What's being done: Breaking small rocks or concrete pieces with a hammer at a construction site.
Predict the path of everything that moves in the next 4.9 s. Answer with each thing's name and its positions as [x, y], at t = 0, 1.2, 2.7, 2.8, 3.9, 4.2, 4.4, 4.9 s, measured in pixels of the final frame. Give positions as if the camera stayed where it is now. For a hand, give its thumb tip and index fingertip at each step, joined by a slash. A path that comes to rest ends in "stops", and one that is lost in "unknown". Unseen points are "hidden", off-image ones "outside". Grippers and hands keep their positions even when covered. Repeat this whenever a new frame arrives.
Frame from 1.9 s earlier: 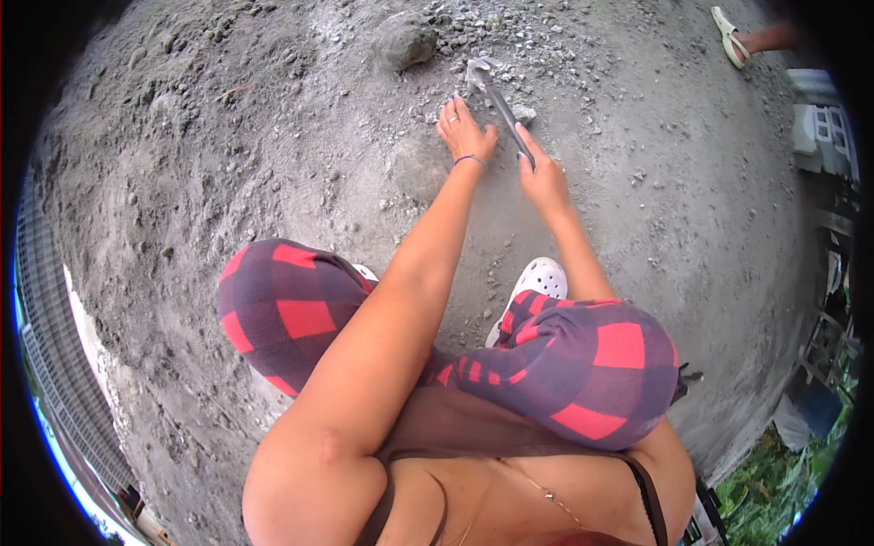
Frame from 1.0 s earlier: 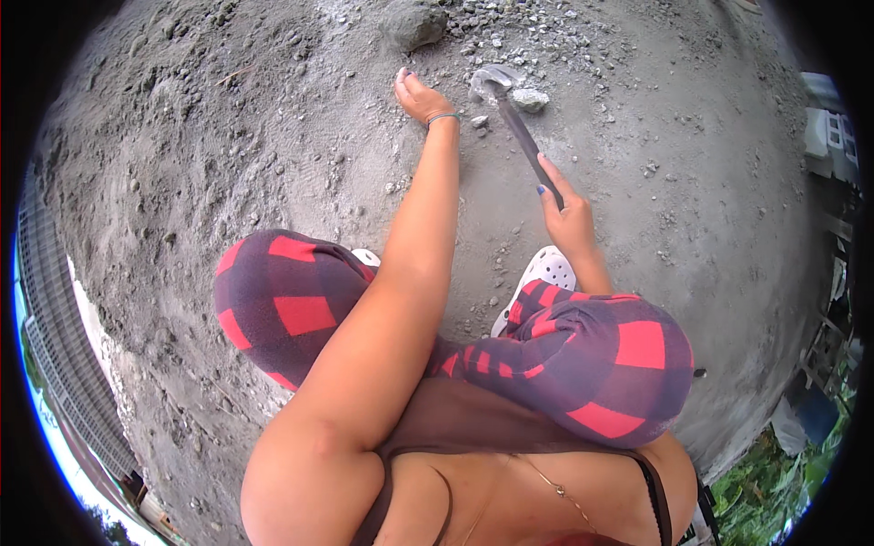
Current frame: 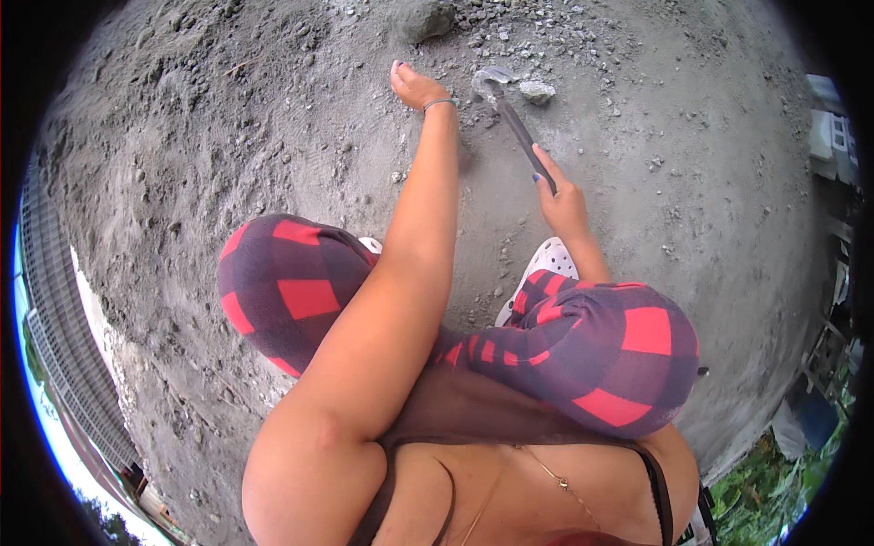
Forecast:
claw hammer with dark handle: [516, 124] [498, 102] [596, 83] [610, 84] [604, 83] [563, 113] [582, 99] [579, 110]
small pale concrete chunk: [537, 91] [537, 91] [529, 93] [527, 93] [517, 95] [524, 96] [516, 100] [516, 94]
left hand: [397, 68]/[397, 62] [376, 83]/[382, 76] [538, 108]/[510, 85] [534, 107]/[506, 84] [529, 111]/[500, 90] [533, 108]/[504, 87] [525, 106]/[496, 85] [525, 110]/[497, 89]
right hand: [542, 182]/[541, 150] [525, 155]/[520, 125] [597, 150]/[610, 116] [602, 146]/[618, 111] [602, 153]/[613, 119] [573, 165]/[578, 136] [590, 158]/[596, 128] [584, 165]/[592, 136]

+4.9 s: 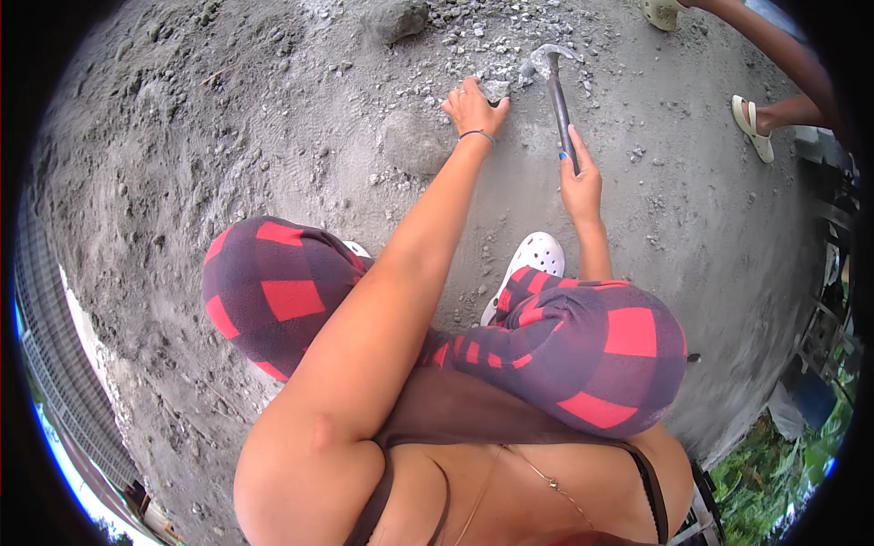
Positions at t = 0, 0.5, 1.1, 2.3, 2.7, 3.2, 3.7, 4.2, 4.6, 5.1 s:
claw hammer with dark handle: [560, 104] [551, 94] [539, 91] [555, 188] [527, 69] [630, 67] [574, 86] [551, 114] [583, 84] [567, 83]
small pale concrete chunk: [494, 90] [492, 93] [489, 97] [482, 80] [481, 63] [509, 73] [506, 73] [509, 72] [507, 74] [510, 65]
right hand: [566, 159]/[574, 130] [562, 150]/[564, 118] [554, 151]/[559, 117] [560, 222]/[564, 197] [533, 89]/[538, 72] [614, 98]/[624, 80] [571, 125]/[568, 131] [549, 143]/[548, 158] [570, 124]/[566, 137] [563, 126]/[562, 140]

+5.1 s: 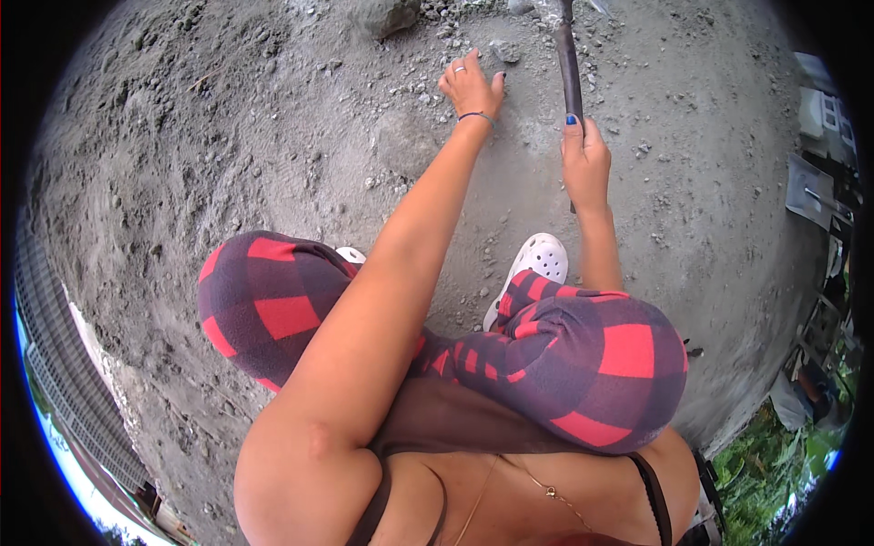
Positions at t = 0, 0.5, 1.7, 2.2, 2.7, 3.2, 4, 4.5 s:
claw hammer with dark handle: [569, 75] [554, 79] [552, 86] [540, 91] [593, 69] [603, 61] [581, 52] [588, 50]
right hand: [566, 121]/[564, 135] [558, 121]/[564, 130] [554, 128]/[561, 137] [548, 132]/[556, 138] [579, 112]/[583, 118] [598, 108]/[595, 120] [575, 97]/[579, 105] [579, 99]/[580, 109]

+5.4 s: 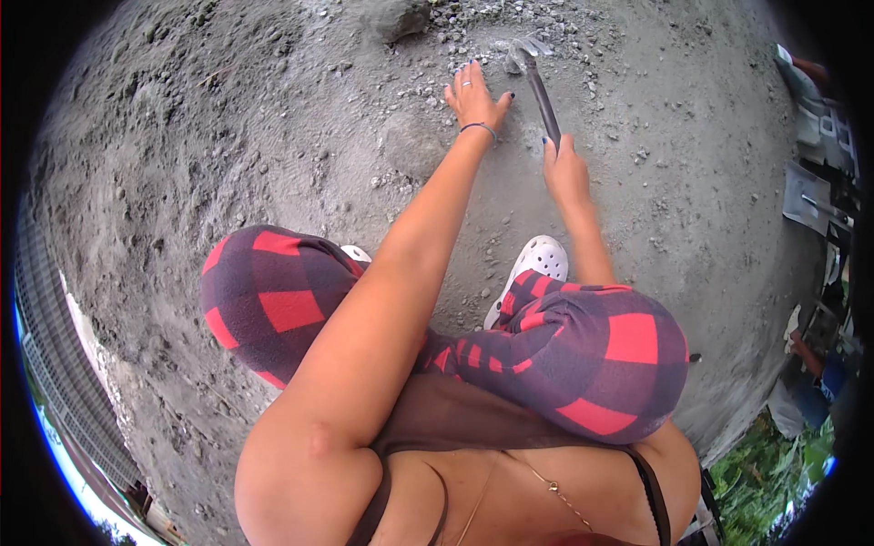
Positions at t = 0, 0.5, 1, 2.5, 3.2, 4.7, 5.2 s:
claw hammer with dark handle: [541, 98] [594, 69] [583, 83] [584, 69] [560, 74] [554, 68] [543, 50]
right hand: [552, 138]/[562, 144] [580, 114]/[582, 121] [582, 127]/[581, 137] [575, 117]/[576, 122] [558, 120]/[565, 123] [559, 97]/[565, 105] [552, 77]/[561, 81]

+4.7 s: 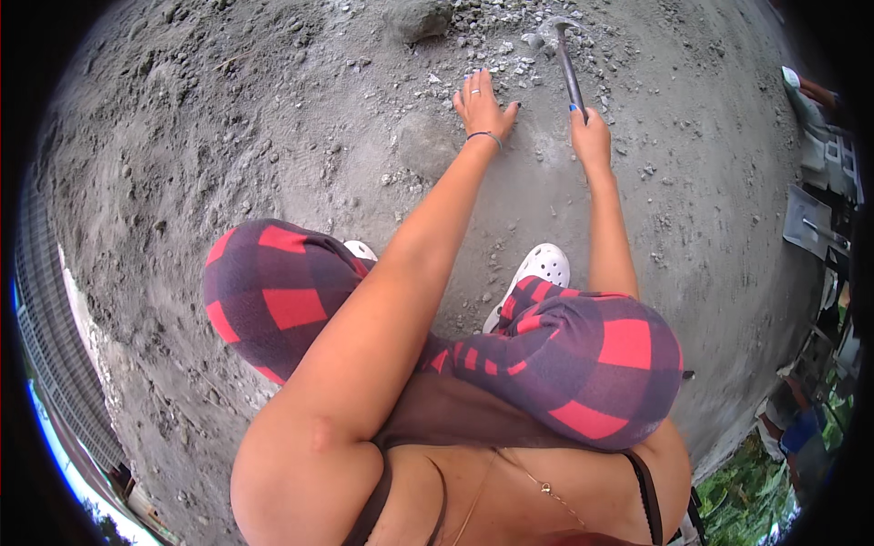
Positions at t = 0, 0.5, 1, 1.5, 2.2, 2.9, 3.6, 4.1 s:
claw hammer with dark handle: [571, 79] [562, 61] [603, 49] [600, 69] [646, 92] [635, 86] [571, 115] [651, 94]
right hand: [574, 108]/[579, 116] [569, 88]/[577, 93] [595, 76]/[598, 83] [596, 106]/[597, 114] [628, 130]/[626, 141] [619, 125]/[619, 132] [578, 155]/[588, 158] [637, 122]/[638, 133]

